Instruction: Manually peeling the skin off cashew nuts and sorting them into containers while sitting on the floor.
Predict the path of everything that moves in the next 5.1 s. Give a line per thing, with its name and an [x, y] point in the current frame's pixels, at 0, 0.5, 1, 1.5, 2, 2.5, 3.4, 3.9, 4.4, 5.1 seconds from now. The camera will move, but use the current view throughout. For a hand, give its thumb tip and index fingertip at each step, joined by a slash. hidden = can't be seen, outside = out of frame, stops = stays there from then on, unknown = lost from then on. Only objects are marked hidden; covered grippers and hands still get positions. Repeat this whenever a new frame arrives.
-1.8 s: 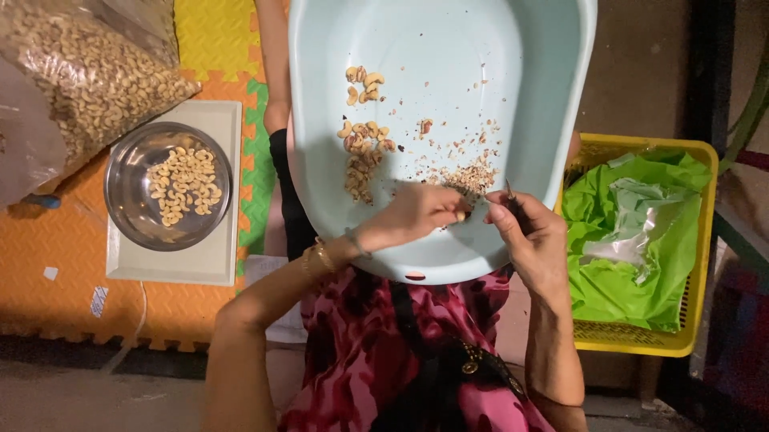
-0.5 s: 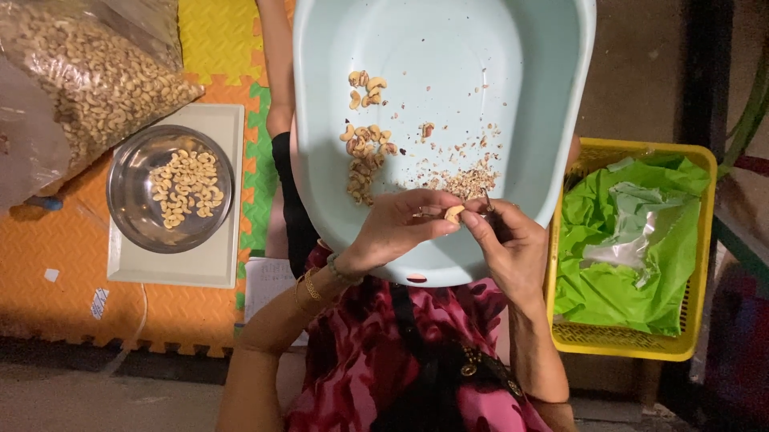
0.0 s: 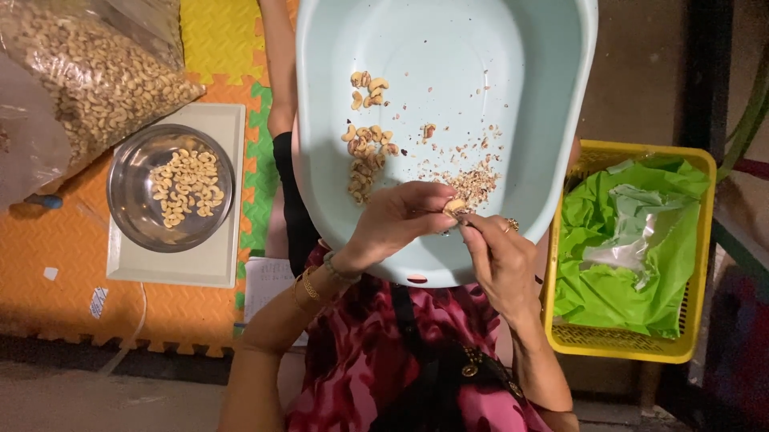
small dark-handled peeling knife: [470, 223] [470, 225] [497, 212] [491, 216] [489, 217] [471, 214] [470, 215] [469, 215] [467, 209] [462, 224]
cashew nut: hidden hidden hidden hidden hidden [435, 185] [460, 198] [454, 198] [447, 203] [446, 207]
left hand: [447, 226]/[449, 192] [446, 227]/[446, 195] [269, 170]/[254, 153] [264, 151]/[262, 140] [358, 130]/[361, 145] [419, 195]/[435, 175] [446, 211]/[458, 190] [446, 215]/[450, 193] [439, 217]/[442, 194] [436, 221]/[445, 198]
right hand: [467, 226]/[461, 223] [463, 226]/[462, 216] [496, 215]/[490, 207] [482, 215]/[482, 206] [483, 222]/[480, 213] [473, 220]/[462, 208] [471, 222]/[462, 211] [468, 218]/[464, 206] [469, 213]/[469, 203] [465, 230]/[454, 218]

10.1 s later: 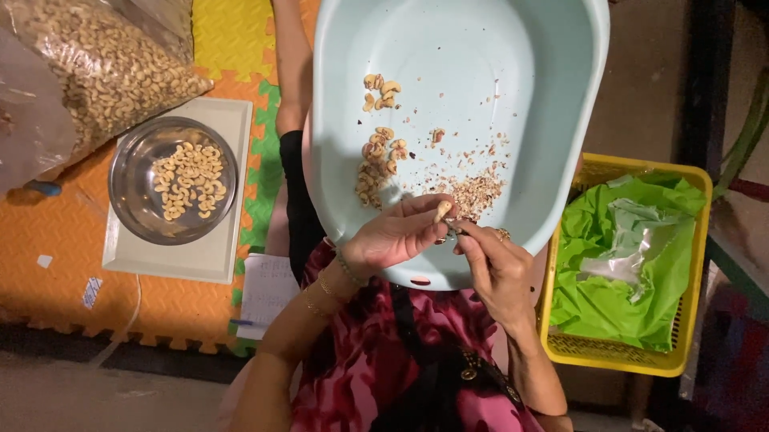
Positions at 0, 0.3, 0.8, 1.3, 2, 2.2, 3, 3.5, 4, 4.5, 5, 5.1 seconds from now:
small dark-handled peeling knife: [459, 230] [459, 231] [459, 233] [460, 233] [460, 231] [468, 228] [483, 227] [470, 230] [467, 229] [479, 222] stops
cashew nut: [443, 210] [447, 212] [446, 215] [448, 215] [447, 216] [447, 213] [457, 223] [455, 218] [455, 218] [450, 223] [447, 216] [449, 213]
left hand: [432, 213]/[449, 196] [437, 214]/[454, 196] [435, 217]/[453, 201] [438, 217]/[456, 200] [439, 218]/[455, 201] [436, 215]/[452, 198] [451, 234]/[458, 205] [449, 225]/[453, 202] [447, 229]/[441, 207] [444, 229]/[441, 207] [437, 212]/[451, 201] [435, 210]/[451, 199]
right hand: [467, 238]/[457, 225] [466, 237]/[455, 227] [463, 239]/[456, 227] [467, 241]/[455, 232] [464, 238]/[460, 226] [469, 238]/[466, 225] [477, 233]/[475, 218] [470, 237]/[465, 219] [470, 237]/[464, 221] [482, 229]/[481, 213] [485, 232]/[475, 217] [486, 232]/[475, 217]

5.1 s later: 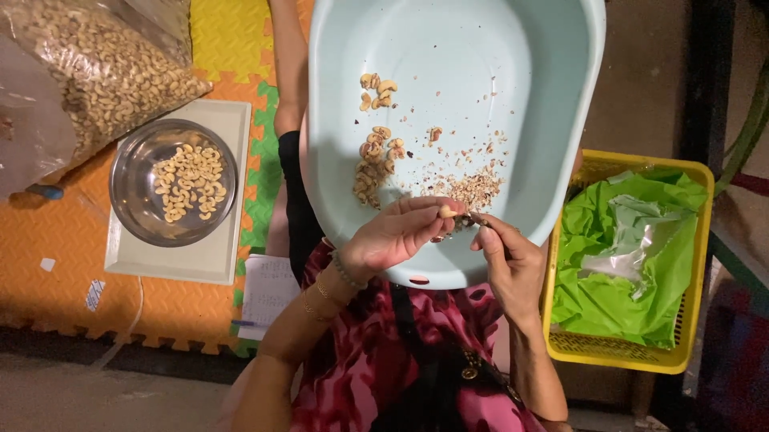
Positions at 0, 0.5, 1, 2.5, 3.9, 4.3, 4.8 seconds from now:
small dark-handled peeling knife: [481, 222] [490, 227] [488, 227] [506, 228] [490, 213] [457, 224] [458, 227]
cashew nut: [447, 212] [418, 205] [460, 224] hidden hidden hidden hidden
cashew nut: hidden hidden hidden hidden [415, 151] [439, 199] [442, 204]
left hand: [433, 210]/[449, 199] [410, 215]/[412, 201] [443, 223]/[449, 209] [384, 94]/[390, 97] [407, 166]/[420, 142] [428, 216]/[439, 187] [433, 221]/[441, 191]
right hand: [484, 231]/[473, 216] [493, 235]/[482, 222] [468, 230]/[465, 223] [488, 230]/[484, 221] [486, 222]/[471, 204] [459, 231]/[449, 214] [459, 233]/[449, 215]

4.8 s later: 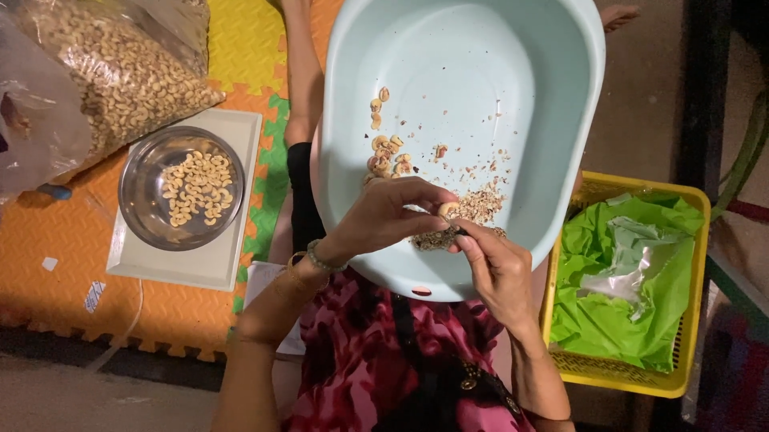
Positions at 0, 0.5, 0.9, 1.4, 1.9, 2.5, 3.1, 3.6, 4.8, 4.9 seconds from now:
cashew nut: [448, 210] [446, 212] [445, 213] [445, 221] [448, 220] [447, 221] [445, 224] [443, 229] [440, 224] [440, 222]
left hand: [438, 226]/[447, 198] [443, 230]/[447, 202] [446, 233]/[447, 205] [439, 237]/[448, 211] [438, 237]/[448, 207] [440, 238]/[447, 212] [439, 240]/[447, 210] [438, 244]/[446, 216] [429, 220]/[447, 210] [429, 223]/[444, 208]

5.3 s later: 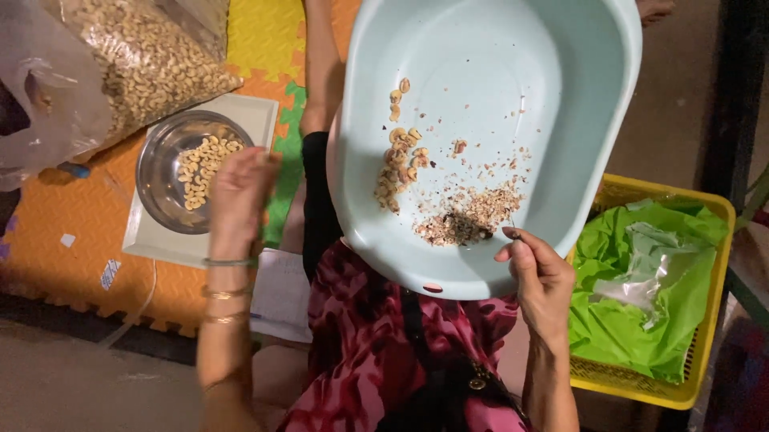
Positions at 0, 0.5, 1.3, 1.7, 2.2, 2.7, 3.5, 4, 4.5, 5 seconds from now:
small dark-handled peeling knife: [514, 238] [515, 234] [496, 229] [482, 229] [482, 232] [481, 233] [475, 234] [478, 233] [475, 235] [471, 237]
cashew nut: hidden hidden [452, 174] [467, 207] [471, 216] [470, 216] [462, 223] stops
left hand: [279, 168]/[263, 148] [393, 108]/[396, 119] [447, 178]/[457, 166] [459, 215]/[470, 193] [463, 233]/[474, 206] [464, 234]/[472, 207] [459, 237]/[464, 213] stops
right hand: [518, 244]/[505, 230] [517, 242]/[505, 231] [496, 236]/[487, 220] [483, 234]/[475, 218] [482, 238]/[474, 222] [482, 240]/[474, 224] [478, 239]/[473, 226] [480, 237]/[471, 223] [480, 242]/[471, 225] [476, 245]/[467, 232]

